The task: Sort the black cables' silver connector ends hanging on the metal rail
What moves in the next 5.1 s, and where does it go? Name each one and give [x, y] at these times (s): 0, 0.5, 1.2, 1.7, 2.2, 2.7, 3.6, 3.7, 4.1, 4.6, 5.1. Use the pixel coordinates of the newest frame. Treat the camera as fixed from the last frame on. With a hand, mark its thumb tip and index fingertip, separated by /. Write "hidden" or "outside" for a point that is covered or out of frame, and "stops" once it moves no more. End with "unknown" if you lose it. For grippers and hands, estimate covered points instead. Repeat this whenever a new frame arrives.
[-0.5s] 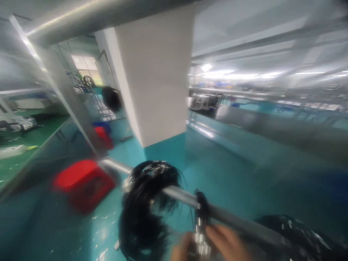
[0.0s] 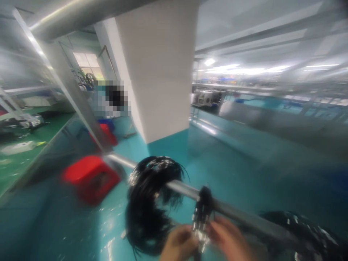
left hand: [198, 239]/[201, 236] [195, 232]/[200, 235] [200, 235]/[195, 229] [197, 229]/[196, 224] [195, 227]/[193, 220] [196, 228]/[195, 221] [196, 229]/[196, 222] [196, 229]/[195, 223] [196, 228]/[194, 223] [197, 230]/[196, 224] [193, 228]/[193, 223]

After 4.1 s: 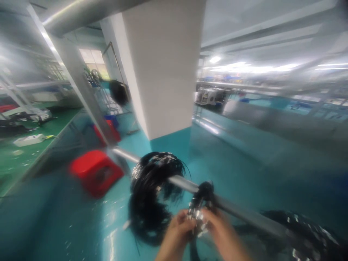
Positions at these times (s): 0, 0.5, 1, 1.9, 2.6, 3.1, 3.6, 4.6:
right hand: [206, 210]/[206, 215] [203, 209]/[203, 215] [204, 210]/[203, 216] [203, 208]/[199, 210] [198, 206]/[198, 209] [205, 210]/[201, 215] [201, 210]/[196, 214] [199, 210]/[195, 212]

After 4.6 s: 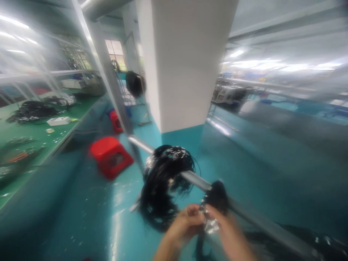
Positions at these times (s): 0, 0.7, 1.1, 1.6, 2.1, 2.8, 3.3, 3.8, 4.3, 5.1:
left hand: [203, 218]/[201, 210] [201, 219]/[202, 208] [202, 220]/[202, 209] [203, 222]/[203, 207] [200, 216]/[200, 207] [202, 215]/[201, 207] [206, 223]/[206, 215] [204, 216]/[205, 213] [204, 217]/[203, 211] [203, 215]/[203, 210]
right hand: [212, 208]/[207, 208] [212, 211]/[208, 211] [214, 209]/[209, 212] [213, 211]/[209, 211] [216, 208]/[211, 209] [213, 211]/[209, 209] [215, 210]/[213, 208] [215, 208]/[216, 211] [211, 222]/[211, 208] [218, 208]/[213, 209]

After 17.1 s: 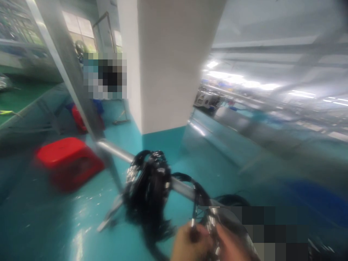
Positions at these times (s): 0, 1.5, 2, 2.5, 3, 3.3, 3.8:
small bundle of black cables with silver connectors: [208, 219] [204, 225] stops
left hand: [213, 238]/[206, 237] [199, 237]/[197, 231] [214, 248]/[201, 236] [206, 243]/[200, 233] [196, 234]/[196, 232] [205, 227]/[201, 225] [196, 224]/[196, 226]

